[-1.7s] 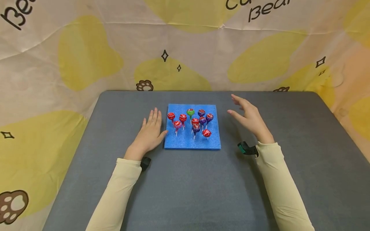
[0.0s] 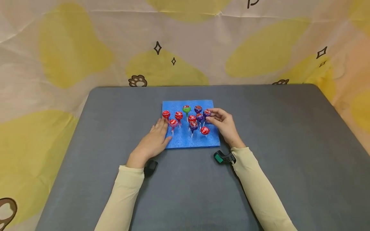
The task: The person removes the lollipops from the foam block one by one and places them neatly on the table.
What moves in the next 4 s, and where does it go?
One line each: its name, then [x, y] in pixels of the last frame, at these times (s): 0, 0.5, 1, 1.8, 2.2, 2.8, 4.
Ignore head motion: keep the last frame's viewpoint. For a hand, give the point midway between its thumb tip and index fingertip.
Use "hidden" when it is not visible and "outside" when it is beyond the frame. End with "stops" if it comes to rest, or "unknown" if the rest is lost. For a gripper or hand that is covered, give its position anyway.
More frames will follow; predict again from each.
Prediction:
purple lollipop: [206, 114] [208, 114] [208, 114] [215, 110] [227, 110] [226, 114] [223, 115]
right hand: [205, 115] [206, 114] [207, 114] [214, 110] [226, 109] [224, 113] [222, 116]

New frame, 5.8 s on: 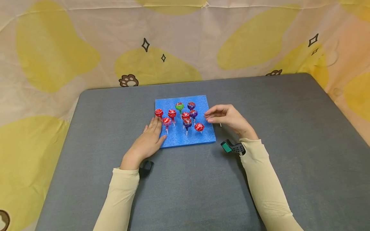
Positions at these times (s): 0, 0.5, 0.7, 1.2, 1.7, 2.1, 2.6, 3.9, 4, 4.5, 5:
red lollipop: [199, 128] [199, 127] [199, 127] [199, 127] [200, 125] [201, 121] [204, 118] [225, 109] stops
right hand: [205, 118] [199, 124] [197, 125] [197, 127] [198, 124] [200, 120] [202, 116] [224, 105] stops

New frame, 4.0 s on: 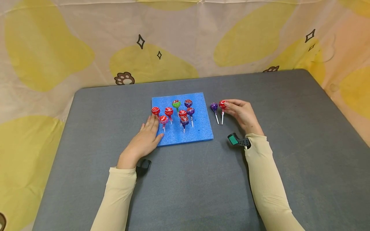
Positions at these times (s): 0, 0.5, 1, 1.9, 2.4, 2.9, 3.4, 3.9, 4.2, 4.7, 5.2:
right hand: [222, 102] [220, 103] [221, 102] [220, 102] [222, 102] [221, 99] [205, 103] [193, 111] stops

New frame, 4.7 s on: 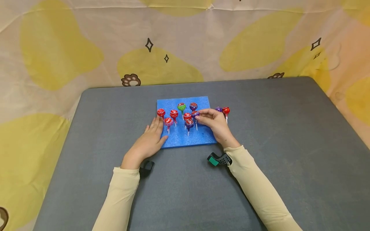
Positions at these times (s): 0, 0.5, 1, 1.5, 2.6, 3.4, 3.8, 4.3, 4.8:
purple lollipop: [195, 116] [196, 115] [199, 113] [200, 113] [221, 104] [233, 107] [234, 110] stops
right hand: [195, 116] [197, 115] [200, 113] [201, 112] [224, 103] [235, 104] [234, 106] stops

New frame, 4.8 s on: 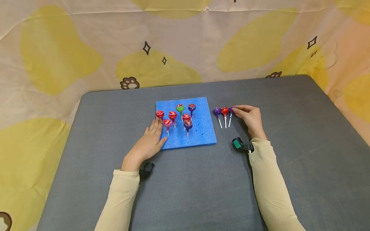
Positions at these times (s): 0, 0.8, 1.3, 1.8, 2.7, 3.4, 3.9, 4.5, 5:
right hand: [231, 108] [230, 108] [231, 107] [233, 107] [226, 102] [210, 107] [200, 114] [192, 121] [189, 123]

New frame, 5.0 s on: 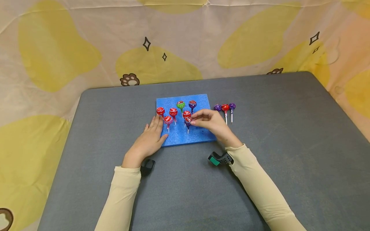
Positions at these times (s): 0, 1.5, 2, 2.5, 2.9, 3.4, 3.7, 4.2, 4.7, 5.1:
purple lollipop: [188, 122] [188, 122] [188, 122] [188, 122] [188, 121] [189, 119] [193, 117] [202, 111] [216, 104] [238, 100]
right hand: [189, 120] [188, 122] [188, 122] [188, 122] [188, 121] [190, 119] [193, 116] [203, 109] [218, 102] [239, 98]

